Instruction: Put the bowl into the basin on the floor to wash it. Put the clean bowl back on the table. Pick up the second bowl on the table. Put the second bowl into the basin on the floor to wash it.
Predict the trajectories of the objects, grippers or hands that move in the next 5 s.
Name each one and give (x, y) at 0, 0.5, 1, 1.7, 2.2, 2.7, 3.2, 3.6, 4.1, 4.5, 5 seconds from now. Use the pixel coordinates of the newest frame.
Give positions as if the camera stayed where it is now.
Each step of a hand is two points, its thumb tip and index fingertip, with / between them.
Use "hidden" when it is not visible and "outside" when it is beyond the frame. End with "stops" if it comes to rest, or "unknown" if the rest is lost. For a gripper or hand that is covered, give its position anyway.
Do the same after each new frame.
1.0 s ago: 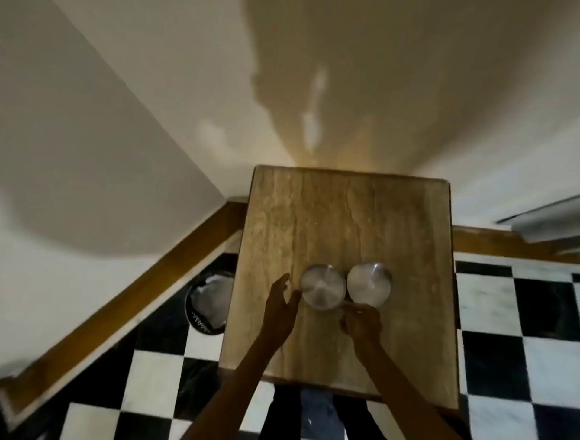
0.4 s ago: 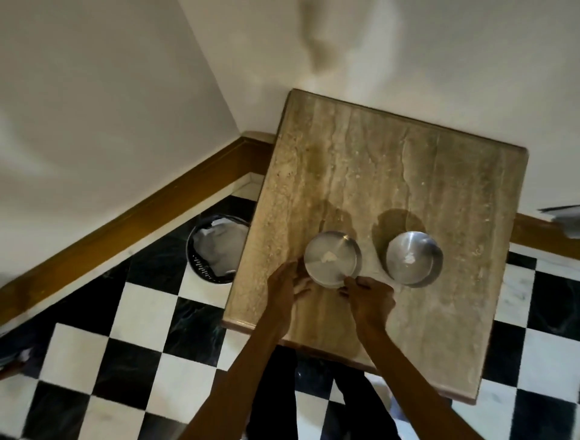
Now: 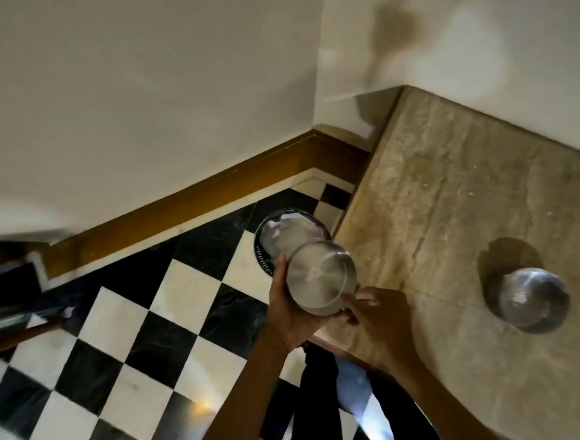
small round steel bowl: (321, 278) (279, 242) (280, 236) (286, 235) (291, 244) (400, 255) (478, 187) stops
small round steel bowl: (532, 300) (532, 300) (532, 300) (532, 300) (532, 300) (532, 300) (532, 300) (506, 295) (482, 293) (323, 271) (285, 240)
left hand: (293, 256)/(332, 260) (280, 222)/(283, 230) (297, 257)/(275, 214) (301, 256)/(279, 212) (277, 228)/(287, 224) (387, 248)/(387, 242) (459, 199)/(443, 190) (500, 262)/(502, 255) (491, 271)/(468, 280) (297, 250)/(337, 255) (293, 223)/(282, 226)
right hand: (340, 296)/(347, 313) (295, 234)/(297, 237) (277, 271)/(285, 232) (278, 274)/(279, 232) (308, 224)/(310, 205) (414, 269)/(421, 257) (501, 227)/(507, 218) (555, 290)/(558, 286) (533, 311)/(531, 292) (358, 279)/(358, 261) (287, 239)/(288, 220)

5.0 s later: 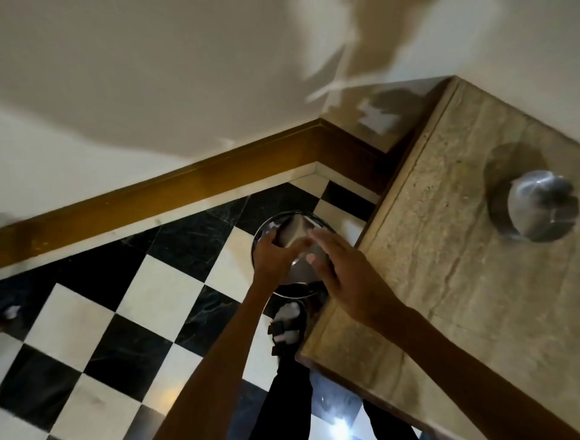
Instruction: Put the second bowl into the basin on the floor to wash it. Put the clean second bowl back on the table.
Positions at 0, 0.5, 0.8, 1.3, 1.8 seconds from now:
small round steel bowl: (295, 249) (297, 253) (304, 250) (314, 258) (444, 315)
left hand: (313, 232)/(293, 231) (316, 282)/(282, 224) (325, 279)/(293, 219) (334, 267)/(325, 248) (444, 294)/(452, 307)
right hand: (311, 256)/(310, 230) (287, 305)/(291, 248) (292, 301)/(296, 245) (374, 263)/(371, 232) (506, 339)/(512, 309)

